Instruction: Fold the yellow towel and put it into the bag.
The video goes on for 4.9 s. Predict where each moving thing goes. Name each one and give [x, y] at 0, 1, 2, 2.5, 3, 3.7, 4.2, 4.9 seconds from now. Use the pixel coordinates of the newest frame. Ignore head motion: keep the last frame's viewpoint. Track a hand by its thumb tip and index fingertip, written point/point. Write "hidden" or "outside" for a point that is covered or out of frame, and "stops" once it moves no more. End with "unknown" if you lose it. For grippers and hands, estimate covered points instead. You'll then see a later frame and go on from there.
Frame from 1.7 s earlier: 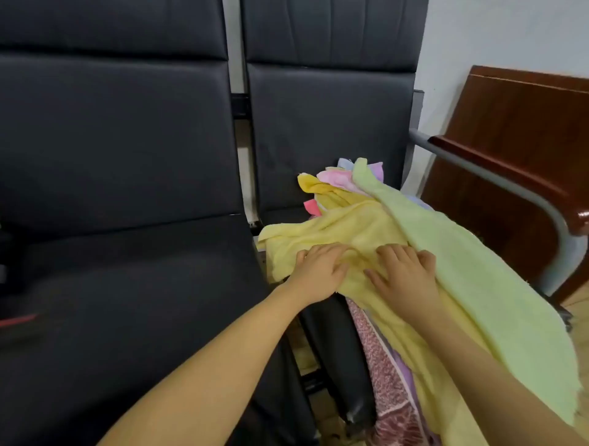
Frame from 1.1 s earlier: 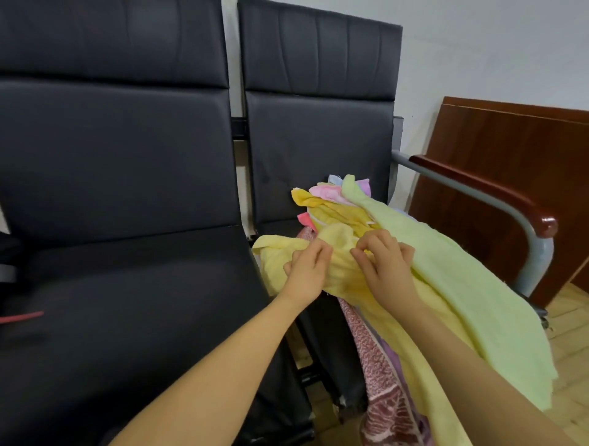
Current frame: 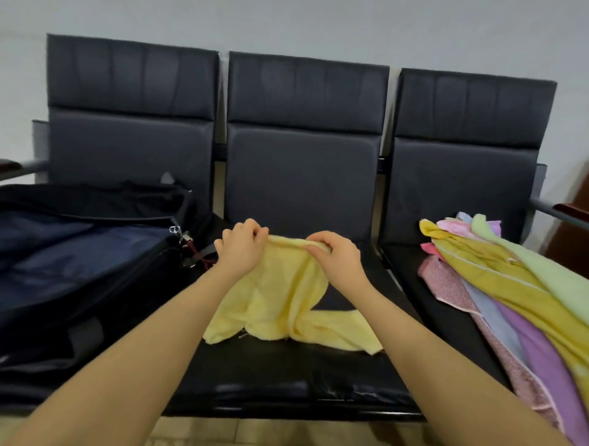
pale yellow towel: [281, 294] [291, 309] [283, 327] [278, 327] [284, 319] [296, 347] [280, 350] [278, 330]
left hand: [262, 226]/[258, 238] [272, 307]/[273, 305] [253, 296]/[252, 291] [267, 329]/[263, 329] [258, 293]/[259, 300] [273, 298]/[269, 306] [257, 322]/[260, 331] [251, 245]/[247, 246]
right hand: [308, 241]/[303, 238] [310, 312]/[315, 309] [304, 294]/[298, 293] [285, 302]/[287, 309] [305, 286]/[306, 294] [317, 298]/[318, 292] [278, 309]/[282, 311] [286, 268]/[283, 259]

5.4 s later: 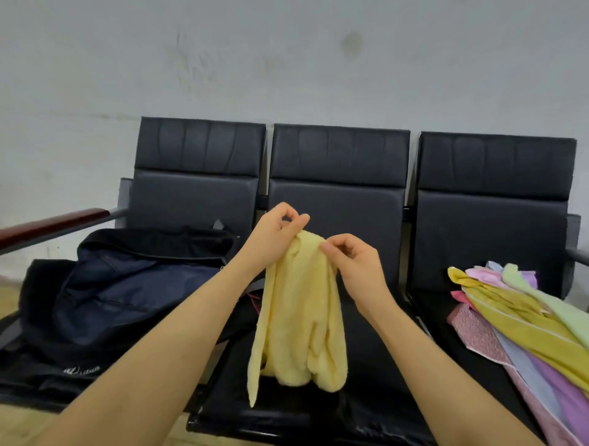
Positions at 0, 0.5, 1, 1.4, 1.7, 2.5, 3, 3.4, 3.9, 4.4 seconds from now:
pale yellow towel: [300, 317] [317, 326] [331, 370] [335, 370] [330, 349] [368, 265] [359, 292] [360, 273] [357, 292] [354, 277]
left hand: [308, 214]/[299, 225] [316, 240]/[311, 263] [333, 319]/[327, 331] [335, 320]/[334, 326] [318, 271]/[316, 279] [299, 189]/[303, 172] [288, 201]/[288, 191] [287, 191]/[279, 175] [271, 194]/[275, 194] [268, 173]/[271, 170]
right hand: [323, 245]/[319, 248] [344, 269]/[339, 272] [350, 319]/[350, 323] [356, 323]/[355, 324] [374, 292]/[372, 281] [460, 200]/[470, 176] [455, 219]/[461, 203] [463, 211]/[474, 185] [462, 211]/[462, 198] [479, 187]/[479, 174]

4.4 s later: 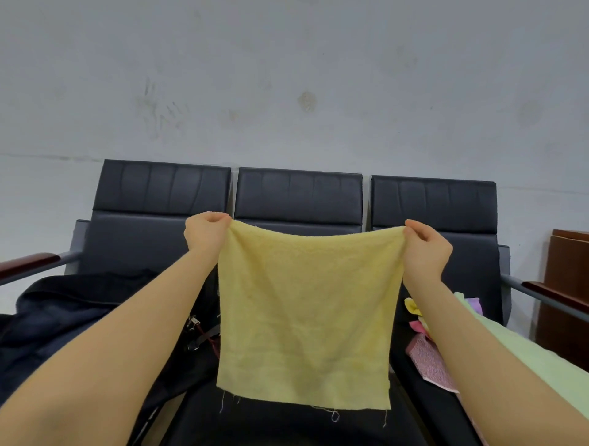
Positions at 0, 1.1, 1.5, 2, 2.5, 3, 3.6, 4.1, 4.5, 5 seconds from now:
pale yellow towel: [308, 317] [320, 337] [321, 359] [314, 333] [313, 288] [312, 385] [312, 387] [312, 390] [313, 409] [306, 404]
left hand: [225, 219]/[229, 217] [222, 222]/[219, 233] [223, 248]/[223, 254] [243, 254]/[244, 260] [240, 267]/[242, 271] [238, 337]/[236, 348] [255, 332]/[249, 338] [290, 384]/[284, 364] [280, 391]/[272, 374] [256, 381]/[252, 368]
right hand: [409, 231]/[409, 219] [439, 241]/[433, 238] [429, 254]/[423, 264] [390, 259]/[386, 267] [391, 270]/[386, 274] [389, 337]/[384, 346] [372, 337]/[372, 345] [334, 382]/[336, 363] [343, 402]/[344, 384] [320, 402]/[318, 383]

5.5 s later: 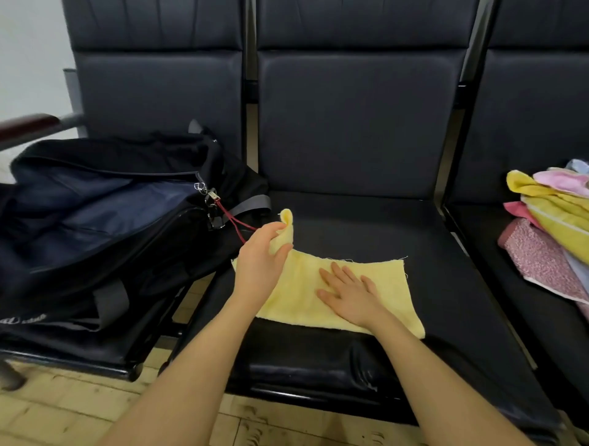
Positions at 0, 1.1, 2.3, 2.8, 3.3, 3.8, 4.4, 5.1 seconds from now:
pale yellow towel: [313, 291] [363, 292] [356, 285] [358, 284] [360, 286] [361, 288] [361, 279] [362, 268]
left hand: [288, 243]/[283, 222] [344, 278]/[338, 264] [347, 278]/[344, 264] [337, 304]/[344, 292] [341, 311]/[339, 304] [337, 313]/[327, 309] [353, 311]/[337, 291] [328, 247]/[321, 252]
right hand: [318, 288]/[319, 268] [382, 280]/[379, 264] [364, 271]/[358, 255] [390, 286]/[397, 271] [388, 313]/[388, 310] [386, 322]/[387, 311] [396, 282]/[396, 294] [395, 260]/[399, 258]

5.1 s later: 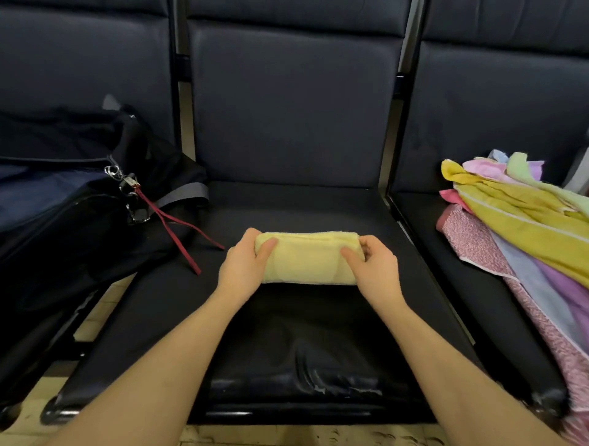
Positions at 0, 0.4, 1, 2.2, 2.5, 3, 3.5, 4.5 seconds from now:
pale yellow towel: [309, 258] [306, 262] [294, 254] outside [24, 166] [42, 182] [48, 182] [28, 179]
left hand: [273, 237]/[266, 244] [272, 236]/[259, 234] [259, 221]/[248, 218] outside outside [12, 168]/[6, 167] [29, 186]/[32, 170] [244, 172]/[248, 141]
right hand: [343, 248]/[347, 245] [332, 246]/[358, 245] [329, 234]/[341, 237] [8, 129]/[34, 127] [25, 140]/[44, 134] [58, 165]/[76, 159] [58, 191]/[65, 174] [291, 178]/[289, 155]

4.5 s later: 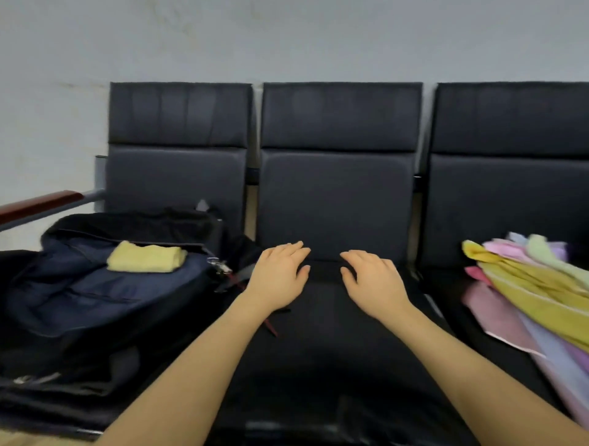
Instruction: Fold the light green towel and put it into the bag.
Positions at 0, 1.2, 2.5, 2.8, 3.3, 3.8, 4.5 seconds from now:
light green towel: [557, 260] outside [398, 359] [398, 354] [389, 347] [382, 353] [366, 345]
left hand: [310, 262]/[311, 240] outside [311, 320]/[310, 330] [309, 347]/[310, 329] [322, 321]/[313, 327] [316, 308]/[319, 313] [290, 296]/[290, 287]
right hand: [342, 267]/[339, 250] outside [353, 336]/[351, 329] [367, 356]/[363, 341] [356, 331]/[355, 328] [368, 306]/[367, 313] [354, 279]/[349, 275]

